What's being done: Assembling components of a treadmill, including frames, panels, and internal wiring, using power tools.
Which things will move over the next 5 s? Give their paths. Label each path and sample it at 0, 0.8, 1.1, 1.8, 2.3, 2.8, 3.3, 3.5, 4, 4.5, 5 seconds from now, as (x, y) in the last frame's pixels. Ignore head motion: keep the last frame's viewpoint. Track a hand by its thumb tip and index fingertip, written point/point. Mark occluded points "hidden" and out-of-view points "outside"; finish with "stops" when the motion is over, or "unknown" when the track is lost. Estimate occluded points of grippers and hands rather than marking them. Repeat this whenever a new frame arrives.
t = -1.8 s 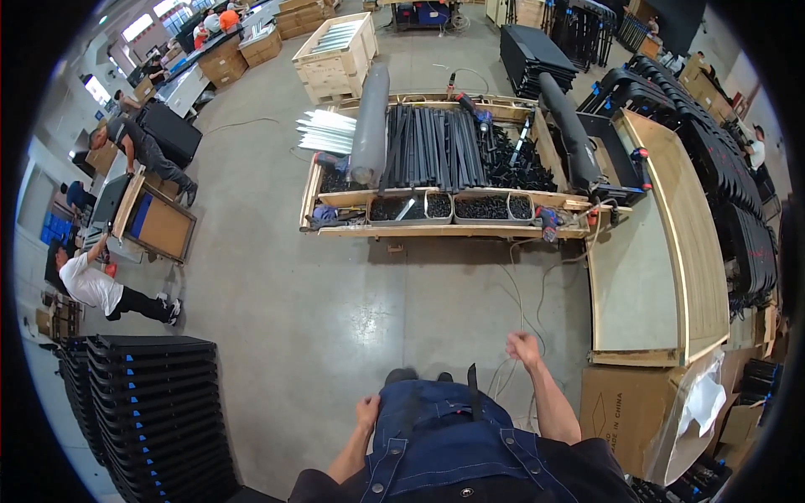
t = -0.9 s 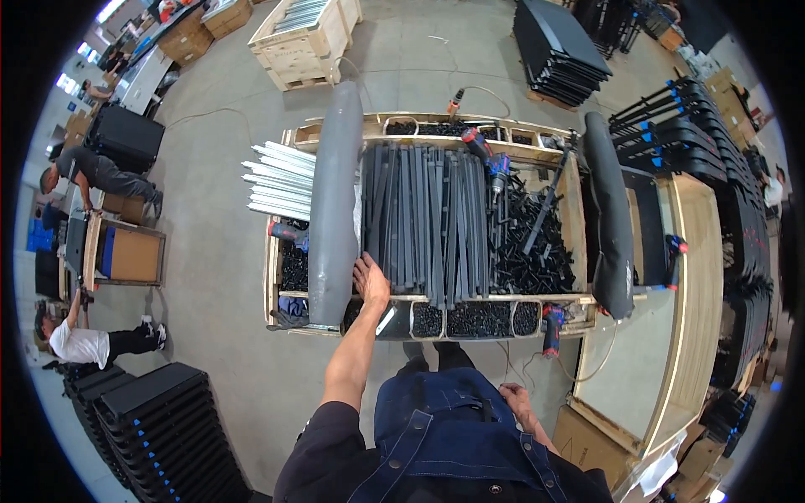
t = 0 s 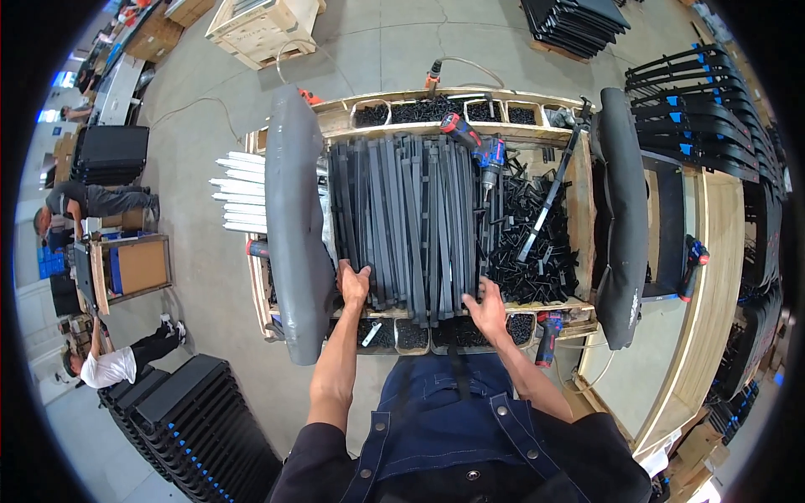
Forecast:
bundle of black metal bars: (434, 229) (428, 227) (432, 225) (439, 219) (439, 214) (437, 223) (426, 224) (437, 225) (429, 229) (425, 229) (415, 236)
left hand: (366, 267)/(345, 260) (408, 279)/(393, 272) (413, 284)/(395, 272) (433, 285)/(417, 268) (436, 289)/(420, 264) (441, 296)/(413, 276) (444, 310)/(415, 287) (438, 303)/(410, 289) (439, 292)/(422, 287) (382, 282)/(400, 289) (369, 285)/(398, 289)
right hand: (465, 299)/(482, 280) (456, 284)/(476, 271) (457, 283)/(480, 269) (454, 296)/(462, 267) (447, 309)/(441, 281) (458, 280)/(475, 270) (448, 279)/(473, 275) (444, 276)/(463, 278) (443, 276)/(459, 274) (396, 291)/(429, 266) (436, 279)/(441, 268)

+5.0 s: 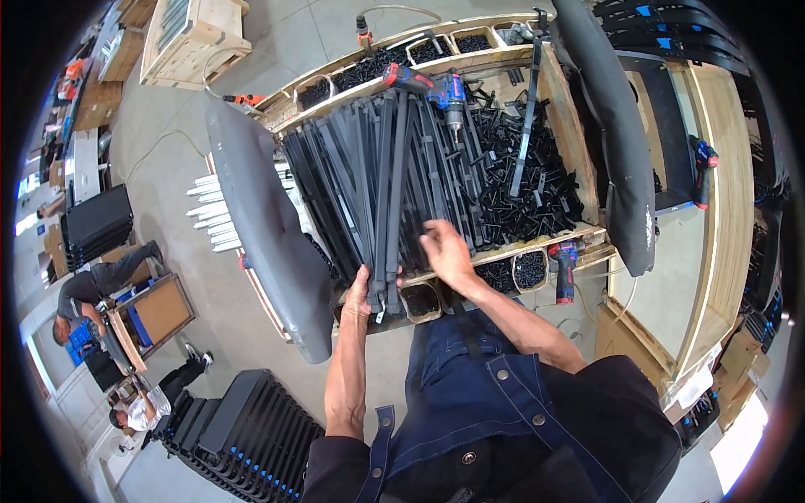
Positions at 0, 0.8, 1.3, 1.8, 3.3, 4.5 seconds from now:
bundle of black metal bars: (390, 201) (399, 194) (398, 191) (413, 185) (433, 209) (431, 197)
left hand: (360, 265)/(394, 258) (388, 258)/(406, 258) (393, 260)/(395, 260) (442, 262)/(433, 246) (431, 269)/(411, 252) (426, 273)/(447, 277)
right hand: (428, 238)/(432, 226) (426, 259)/(441, 246) (419, 246)/(435, 231) (450, 243)/(451, 233) (464, 251)/(468, 227) (461, 252)/(467, 259)

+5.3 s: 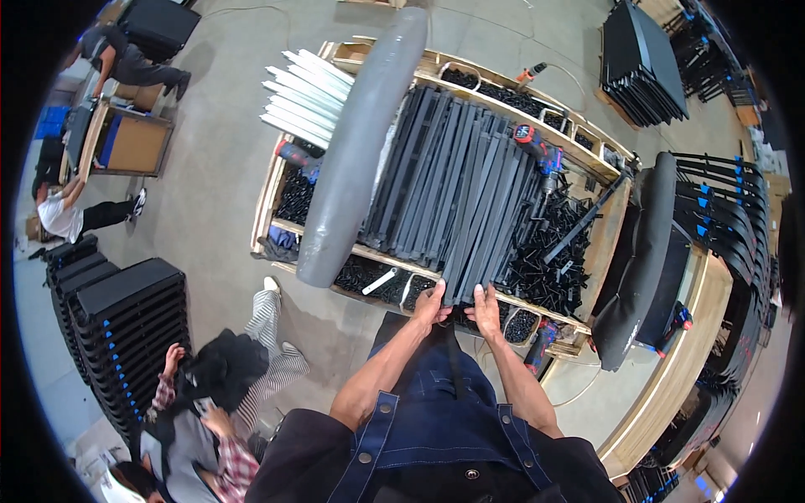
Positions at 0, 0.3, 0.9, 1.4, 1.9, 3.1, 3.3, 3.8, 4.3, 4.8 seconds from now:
left hand: (440, 280)/(444, 293) (407, 266)/(402, 266) (400, 237)/(373, 221) (399, 238)/(387, 227) (434, 236)/(427, 238) (412, 269)/(404, 261) (415, 262)/(403, 252) (415, 256)/(403, 250) (402, 254)/(400, 264) (413, 254)/(400, 240)
right hand: (477, 286)/(485, 282) (485, 289)/(486, 284) (482, 288)/(481, 287) (483, 285)/(480, 288) (481, 287)/(478, 290) (457, 275)/(464, 265) (465, 277)/(468, 271) (424, 249)/(435, 231) (427, 247)/(435, 212) (436, 221)/(441, 222)

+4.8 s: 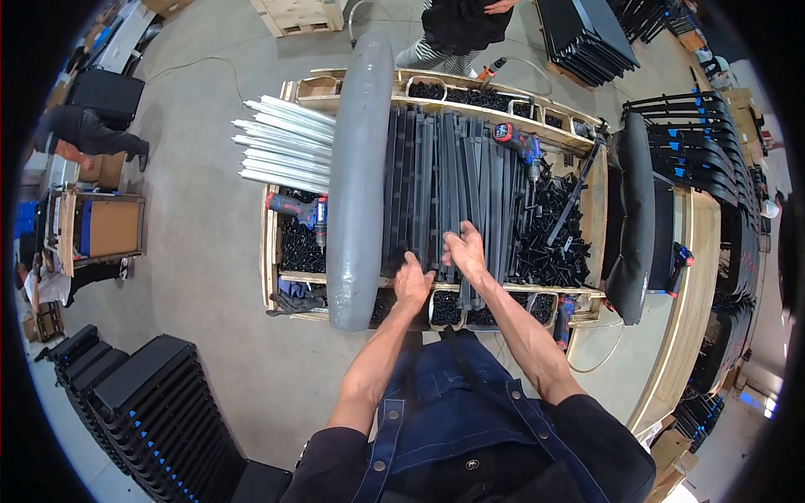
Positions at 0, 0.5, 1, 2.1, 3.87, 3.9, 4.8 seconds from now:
bundle of black metal bars: (478, 216) (477, 222) (470, 221) (473, 219) (460, 223) (464, 222) (493, 231)
single black metal bar: hidden hidden hidden (427, 238) (520, 301) (521, 299) (507, 283)
left hand: (427, 272)/(410, 261) (437, 273)/(432, 266) (453, 294)/(447, 291) (419, 316)/(420, 321) (426, 274)/(436, 278) (427, 274)/(436, 278) (355, 271)/(321, 258)
right hand: (444, 236)/(448, 236) (482, 291)/(492, 289) (475, 295)/(486, 287) (459, 309)/(454, 309) (522, 355)/(517, 354) (522, 355)/(518, 354) (503, 340)/(506, 337)

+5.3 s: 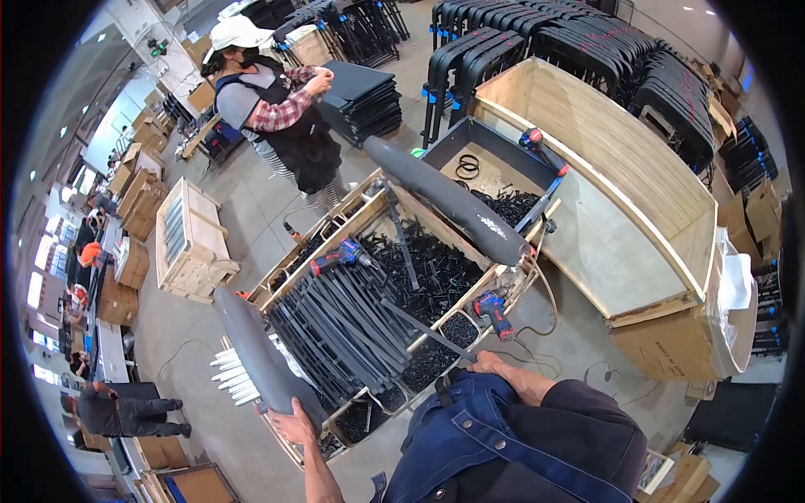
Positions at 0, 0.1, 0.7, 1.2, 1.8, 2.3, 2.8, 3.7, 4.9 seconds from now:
right hand: (468, 369)/(474, 364) (468, 369)/(475, 363) (473, 365)/(479, 358) (474, 367)/(481, 361) (469, 370)/(479, 362) (468, 355)/(475, 363) stops

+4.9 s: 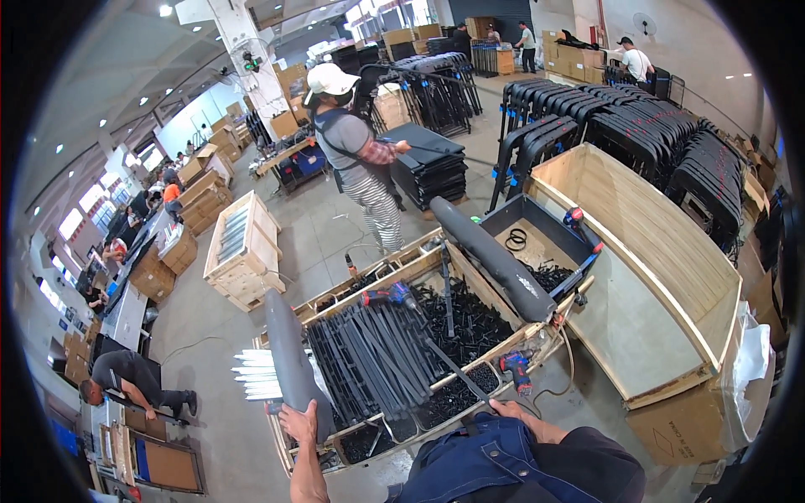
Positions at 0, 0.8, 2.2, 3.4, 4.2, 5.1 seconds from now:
black treadmill frame with console: (384, 98) (384, 98) (439, 302) (413, 304) (396, 307) (400, 304)
left hand: (312, 404)/(281, 406) (310, 409)/(281, 409) (319, 394)/(332, 395) (339, 392)/(348, 394) (357, 393)/(367, 398) (338, 377)/(333, 383)

